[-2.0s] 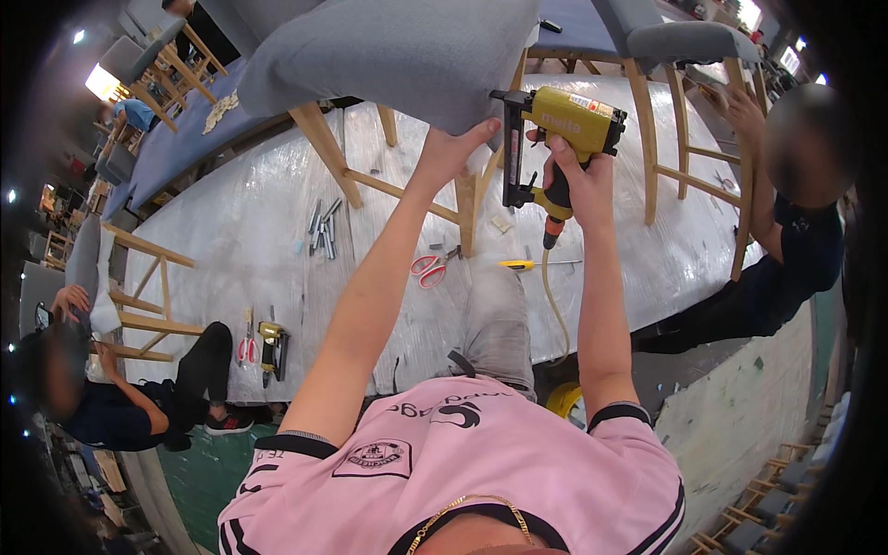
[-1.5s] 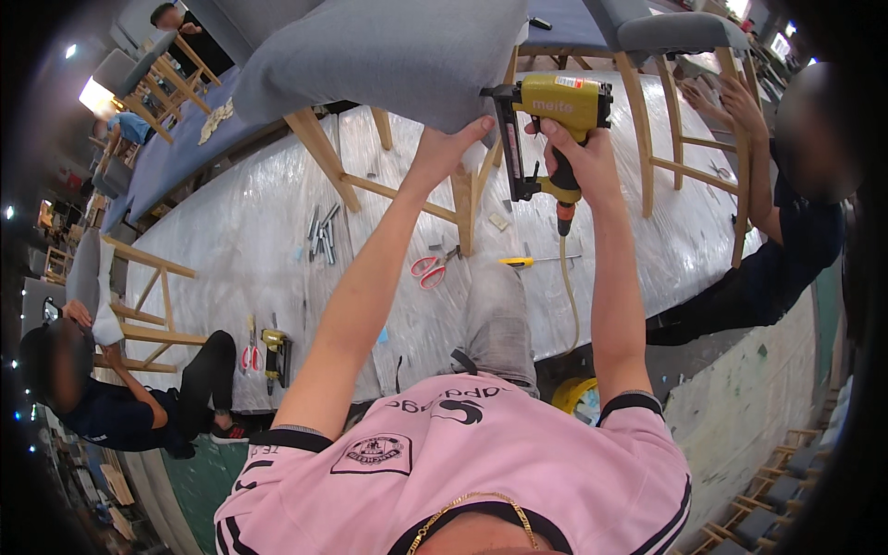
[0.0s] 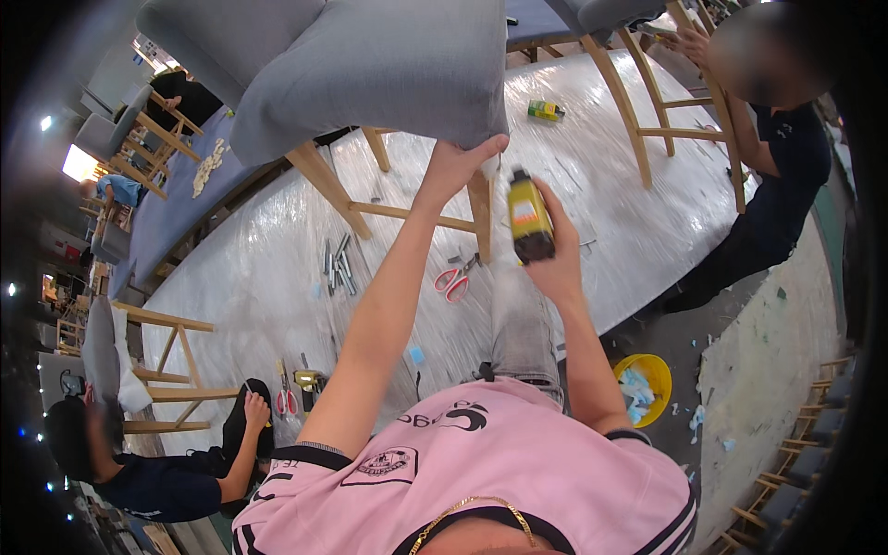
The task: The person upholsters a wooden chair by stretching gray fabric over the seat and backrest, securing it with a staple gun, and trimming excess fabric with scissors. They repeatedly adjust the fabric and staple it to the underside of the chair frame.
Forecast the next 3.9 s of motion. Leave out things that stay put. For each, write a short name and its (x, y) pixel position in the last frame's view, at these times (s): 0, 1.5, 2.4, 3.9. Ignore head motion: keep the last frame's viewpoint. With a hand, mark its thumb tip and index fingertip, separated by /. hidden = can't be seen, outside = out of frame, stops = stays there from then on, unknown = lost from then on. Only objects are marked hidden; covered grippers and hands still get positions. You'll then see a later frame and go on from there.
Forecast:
wooden chair with gray upholstery: (388, 90) (342, 116) (340, 94) (388, 107)
yellow and black pneumatic staple gun: (529, 219) hidden (571, 295) (571, 295)
left hand: (504, 140)/(484, 119) (453, 191)/(452, 161) (340, 176)/(365, 163) (390, 181)/(375, 163)
right hand: (520, 237)/(535, 180) (456, 74)/(415, 64) (378, 87)/(360, 70) (421, 156)/(417, 138)

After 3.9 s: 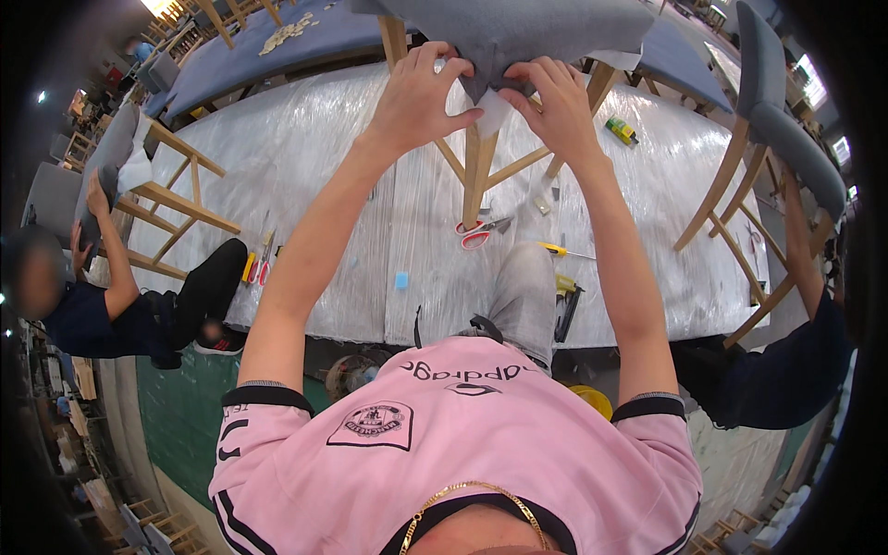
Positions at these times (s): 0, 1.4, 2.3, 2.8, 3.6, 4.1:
wooden chair with gray upholstery: (499, 42) (503, 44) (499, 36) (475, 23) (476, 43) (478, 36)
scissors with red and white handles: (480, 233) (480, 233) (473, 235) (478, 259) (483, 172) (477, 151)
left hand: (472, 99)/(468, 76) (457, 47)/(446, 39) (494, 87)/(438, 33) (444, 89)/(384, 42) (461, 94)/(395, 38) (457, 94)/(397, 40)
right hand: (511, 92)/(516, 75) (527, 51)/(539, 43) (466, 253)/(471, 237) (461, 254)/(468, 254) (463, 185)/(471, 135) (458, 157)/(463, 116)

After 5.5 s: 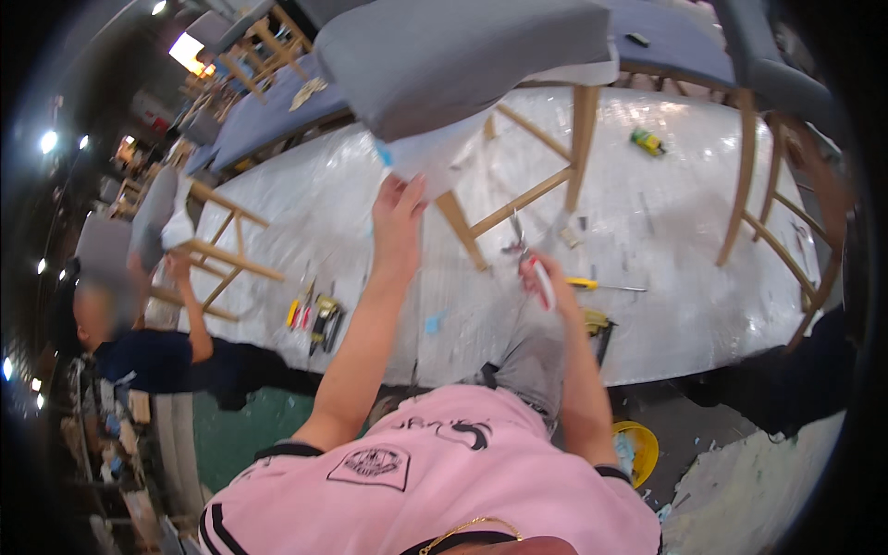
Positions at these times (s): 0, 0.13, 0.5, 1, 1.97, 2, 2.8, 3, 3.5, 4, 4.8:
scissors with red and white handles: (533, 266) (527, 302) (533, 298) (524, 305) (534, 310) (533, 309) (538, 300) (536, 301) (528, 297) (524, 190) (512, 147)
left hand: (414, 180)/(406, 168) (409, 209)/(392, 188) (443, 377)/(443, 375) (444, 361)/(441, 359) unknown
right hand: (520, 266)/(513, 251) (516, 295)/(515, 287) (522, 290)/(523, 293) (512, 299)/(516, 306) (527, 301)/(531, 306) (527, 301)/(532, 305) (531, 292)/(535, 300) (530, 295)/(535, 302) (520, 289)/(524, 289) (506, 209)/(501, 178) (493, 171)/(507, 163)

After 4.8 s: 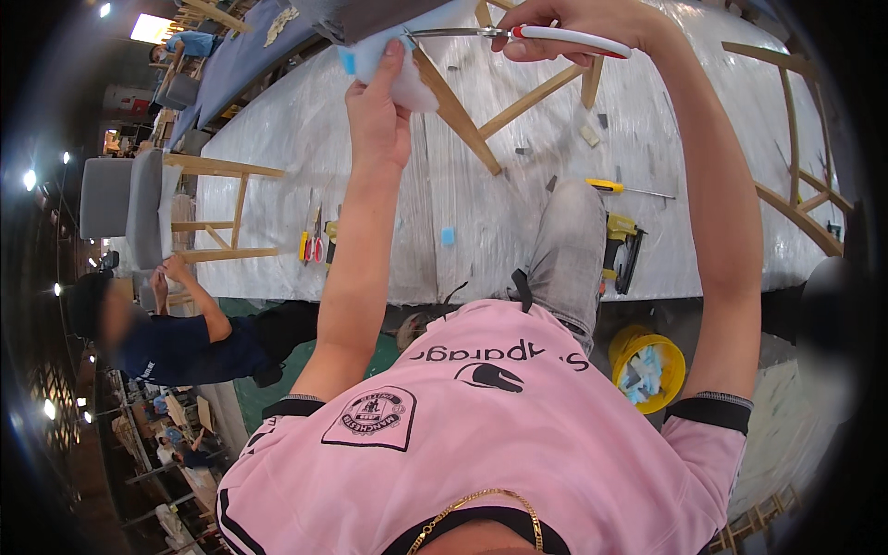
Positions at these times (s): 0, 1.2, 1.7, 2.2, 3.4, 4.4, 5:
scissors with red and white handles: (527, 33) (477, 0) (462, 7) (533, 187) (653, 280) (670, 323) (538, 28)
white padding offcut with blue foam: (402, 76) (410, 64) (414, 67) (379, 109) (635, 265) hidden hidden
left hand: (396, 47)/(391, 47) (423, 44)/(426, 46) (428, 49)/(433, 52) (394, 106)/(394, 107) (523, 234)/(524, 212) (429, 149)/(438, 143) (410, 35)/(414, 35)
right hand: (508, 61)/(522, 53) (470, 39)/(473, 8) (452, 45)/(460, 14) (513, 187)/(513, 179) (654, 270)/(663, 269) (672, 308)/(676, 305) (530, 60)/(528, 17)

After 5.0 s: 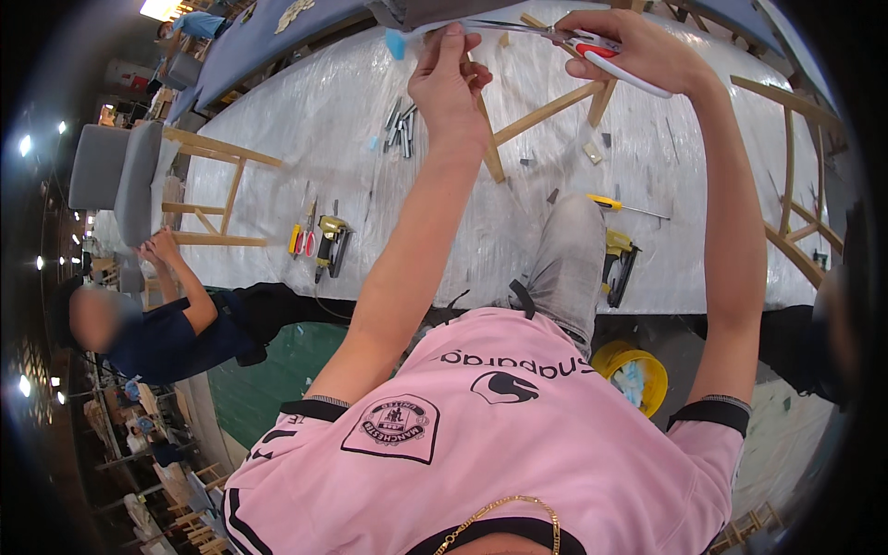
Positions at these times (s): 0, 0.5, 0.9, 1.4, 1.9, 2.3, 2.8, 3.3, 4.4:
scissors with red and white handles: (580, 44) (581, 22) (557, 7) (547, 2) (599, 80) (671, 295) (689, 191) (639, 111) (614, 66)
thin strip of white padding: (451, 33) (453, 32) (460, 31) (452, 34) (440, 81) hidden hidden hidden hidden
left hand: (457, 30)/(459, 32) (456, 23)/(463, 32) (459, 24)/(464, 35) (464, 29)/(465, 42) (440, 92)/(452, 97) (481, 49)/(470, 39) (497, 23)/(510, 17) (515, 29)/(537, 33) (544, 38)/(549, 32)
right hand: (572, 73)/(569, 32) (575, 50)/(570, 34) (559, 38)/(547, 8) (550, 32)/(538, 6) (584, 83)/(581, 72) (661, 279)/(664, 267) (663, 179)/(672, 156) (598, 106)/(617, 104) (580, 83)/(605, 58)

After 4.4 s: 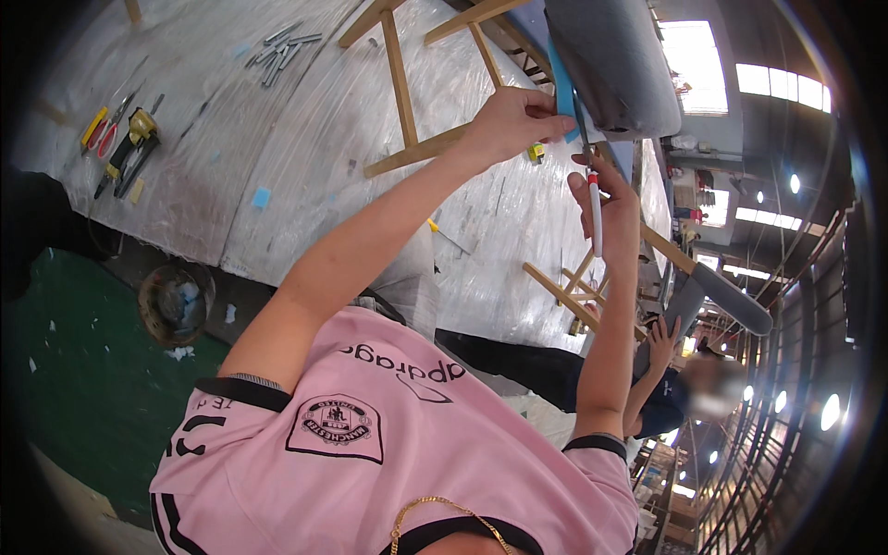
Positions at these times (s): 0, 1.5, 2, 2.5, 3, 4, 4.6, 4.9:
wooden chair with gray upholstery: (597, 62) (597, 62) (597, 71) (625, 84) (629, 85) stops
scissors with red and white handles: (591, 180) (476, 160) (557, 261) (657, 206) (667, 191) (674, 182) (675, 182) (677, 174)
left hand: (571, 128)/(561, 117) (548, 84)/(542, 76) (655, 124)/(681, 86) (631, 92)/(695, 97) (646, 97)/(703, 92) stops
right hand: (568, 175)/(579, 163) (462, 145)/(469, 137) (554, 252)/(546, 241) (649, 195)/(639, 190) (662, 181)/(648, 178) (672, 173)/(652, 169) (665, 170)/(656, 175) (668, 160)/(658, 172)

